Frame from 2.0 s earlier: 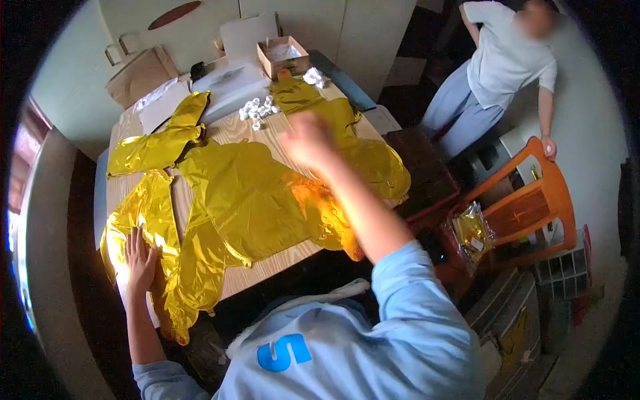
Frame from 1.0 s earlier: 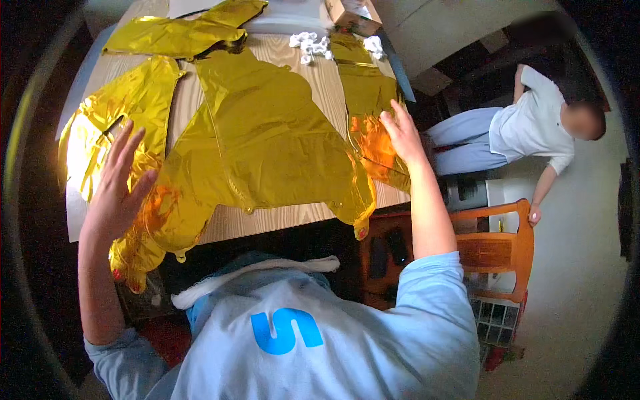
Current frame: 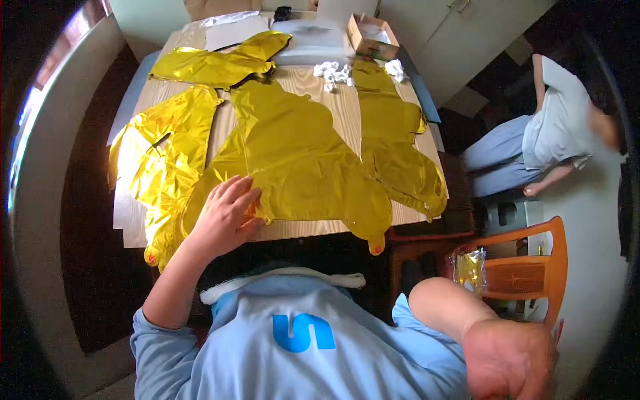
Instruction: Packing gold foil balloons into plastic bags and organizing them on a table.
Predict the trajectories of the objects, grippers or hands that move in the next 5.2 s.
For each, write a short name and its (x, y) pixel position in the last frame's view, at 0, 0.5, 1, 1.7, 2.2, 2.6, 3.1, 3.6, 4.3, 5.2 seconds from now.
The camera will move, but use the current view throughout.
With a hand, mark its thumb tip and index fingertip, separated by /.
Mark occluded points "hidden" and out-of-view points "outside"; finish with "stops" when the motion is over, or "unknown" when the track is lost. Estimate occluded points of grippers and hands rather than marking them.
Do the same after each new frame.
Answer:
stack of gold foil F balloons: (470, 270) (470, 270) (470, 270) (470, 270) (470, 270) (470, 270) (470, 270) (468, 261) (466, 265) (520, 189)
clear plastic bag labeled F: (469, 272) (469, 272) (469, 272) (469, 272) (469, 272) (469, 272) (469, 272) (466, 264) (464, 267) (527, 191)
left hand: (257, 221)/(255, 192) (243, 219)/(245, 195) (242, 169)/(241, 146) (251, 163)/(251, 136) (256, 162)/(254, 134) (255, 160)/(253, 132) (247, 159)/(250, 134) (224, 220)/(230, 195) (271, 274)/(273, 266) (350, 189)/(379, 209)

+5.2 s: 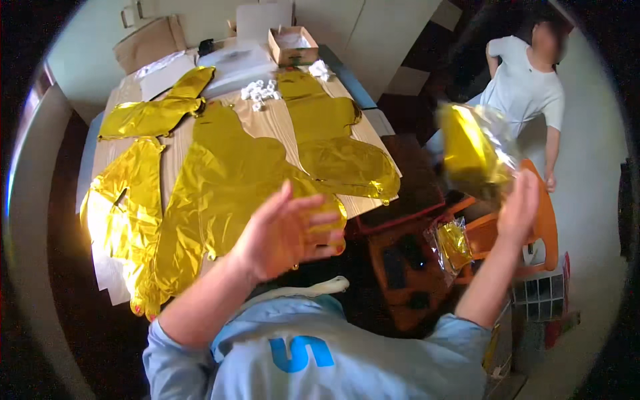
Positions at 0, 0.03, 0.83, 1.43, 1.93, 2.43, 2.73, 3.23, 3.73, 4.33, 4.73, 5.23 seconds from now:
stack of gold foil F balloons: (472, 148) (453, 142) (254, 194) (238, 224) (243, 203) (235, 159) (253, 192) (246, 202) stops
clear plastic bag labeled F: (480, 148) (463, 142) (257, 192) (240, 221) (245, 200) (241, 173) (245, 202) stops
left hand: (286, 195)/(325, 207) (285, 177)/(326, 195) (207, 176)/(214, 162) (232, 179)/(250, 161) (243, 159)/(255, 154) (209, 182)/(208, 171) (261, 253)/(273, 253) (278, 216)/(275, 195) (281, 201)/(272, 197) (284, 205)/(283, 197) (281, 203)/(280, 201) (283, 212)/(281, 207)
right hand: (520, 174)/(517, 169) (509, 172)/(505, 168) (336, 138)/(331, 142) (298, 170)/(299, 170) (314, 160)/(308, 161) (303, 156)/(318, 149) (286, 173)/(284, 159) (295, 176)/(293, 158) (296, 183)/(289, 174) (298, 182)/(288, 172) (297, 184)/(287, 175) (297, 178)/(286, 174)

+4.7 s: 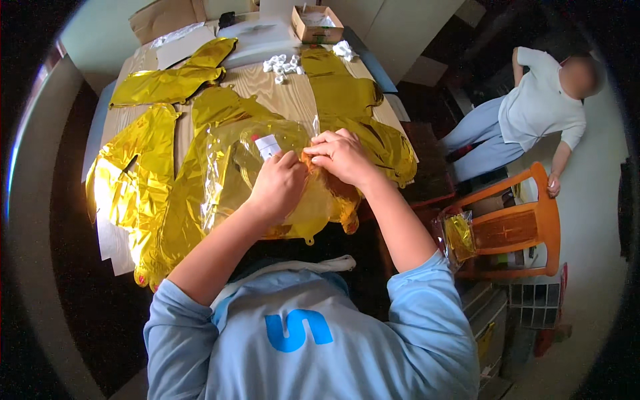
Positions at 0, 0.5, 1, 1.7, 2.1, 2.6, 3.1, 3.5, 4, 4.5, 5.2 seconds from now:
stack of gold foil F balloons: (260, 172) (264, 170) (253, 177) (260, 173) (265, 175) (261, 173) (258, 171) (247, 174) (261, 178) (259, 188) (266, 166)
clear plastic bag labeled F: (262, 174) (266, 174) (265, 178) (265, 174) (268, 177) (263, 173) (261, 180) (252, 180) (264, 182) (261, 189) (268, 171)
left hand: (299, 178)/(299, 176) (303, 188)/(302, 182) (298, 194)/(303, 181) (282, 202)/(295, 184) (276, 260)/(290, 244) (235, 195)/(237, 186) (250, 292)/(248, 254) (224, 245)/(220, 231) (253, 237)/(253, 217) (261, 189)/(257, 187) (229, 135)/(220, 115)
right hand: (316, 160)/(307, 151) (317, 155)/(306, 150) (468, 179)/(474, 178) (288, 164)/(279, 144) (289, 162)/(280, 142) (259, 167)/(252, 142) (260, 150)/(256, 129) (283, 239)/(278, 223) (293, 245)/(298, 230) (281, 240)/(277, 231) (300, 171)/(294, 176)

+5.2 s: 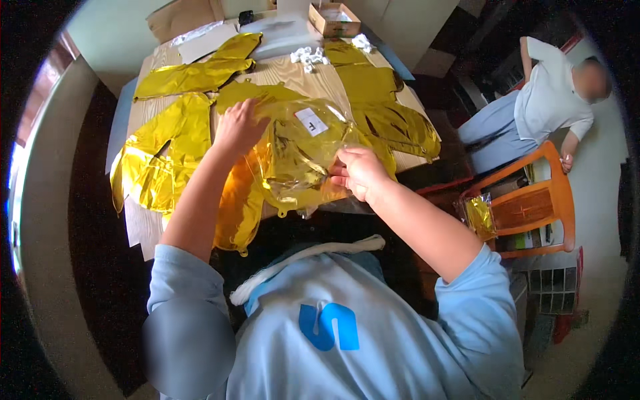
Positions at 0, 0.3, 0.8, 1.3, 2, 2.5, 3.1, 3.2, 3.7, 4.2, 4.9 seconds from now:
stack of gold foil F balloons: (303, 145) (300, 145) (303, 137) (326, 132) (404, 146) (418, 94) (354, 116) (334, 119) (310, 126) (319, 114) (334, 118)
clear plastic bag labeled F: (305, 150) (302, 149) (308, 154) (325, 131) (254, 146) (153, 318) hidden hidden hidden hidden hidden
left hand: (265, 118)/(255, 100) (266, 118)/(262, 116) (247, 99)/(259, 104) (254, 95)/(261, 98) (161, 117)/(183, 119) (152, 352)/(150, 351) (220, 294)/(216, 295) (219, 293)/(216, 295) (209, 294)/(208, 296) (144, 296)/(137, 286) (326, 141)/(324, 120)
right hand: (337, 148)/(330, 153) (326, 141)/(320, 146) (316, 134)/(317, 132) (350, 103)/(336, 89) (480, 152)/(446, 99) (448, 109)/(431, 89) (383, 114)/(377, 86) (362, 117)/(357, 90) (339, 122)/(333, 99) (347, 124)/(345, 109) (355, 139)/(389, 94)

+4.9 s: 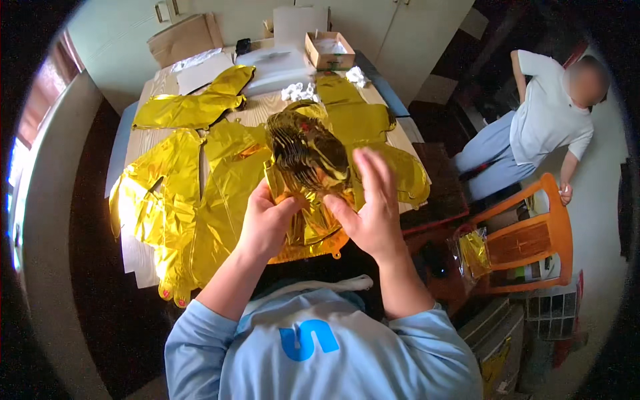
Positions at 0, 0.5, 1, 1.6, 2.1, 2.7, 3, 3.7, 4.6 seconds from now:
stack of gold foil F balloons: (308, 175) (319, 163) (324, 163) (357, 172) (435, 156) (466, 173) (480, 180) (457, 119) (413, 115)
left hand: (300, 197)/(300, 175) (292, 202)/(293, 180) (306, 217)/(312, 191) (293, 213)/(329, 205) (316, 207)/(385, 211) (378, 213)/(397, 207) (390, 220)/(389, 217) (389, 125)/(358, 74) outside
right hand: (328, 197)/(365, 149) (359, 171)/(357, 156) (383, 136)/(383, 119) (441, 87)/(437, 71) (550, 90)/(545, 80) (554, 142)/(556, 129) (574, 154)/(574, 137) (522, 65)/(524, 51) (541, 55)/(471, 5)

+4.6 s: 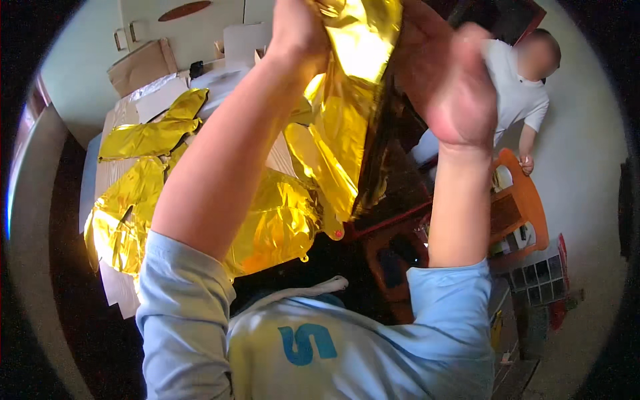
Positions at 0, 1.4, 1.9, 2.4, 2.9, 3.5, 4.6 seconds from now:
stack of gold foil F balloons: (348, 110) (331, 148) (326, 146) (321, 147) (323, 148) (320, 147) (314, 148)
left hand: outside (311, 71)/(314, 85) (307, 91)/(317, 92) (280, 73)/(281, 79) (300, 111)/(288, 91) (298, 140)/(284, 123) (295, 131)/(281, 107)
right hand: (459, 29)/outside (371, 168)/(365, 163) (356, 165)/(353, 161) (351, 167)/(347, 162) (349, 166)/(344, 160) (330, 128)/(338, 126) (305, 115)/(309, 100)

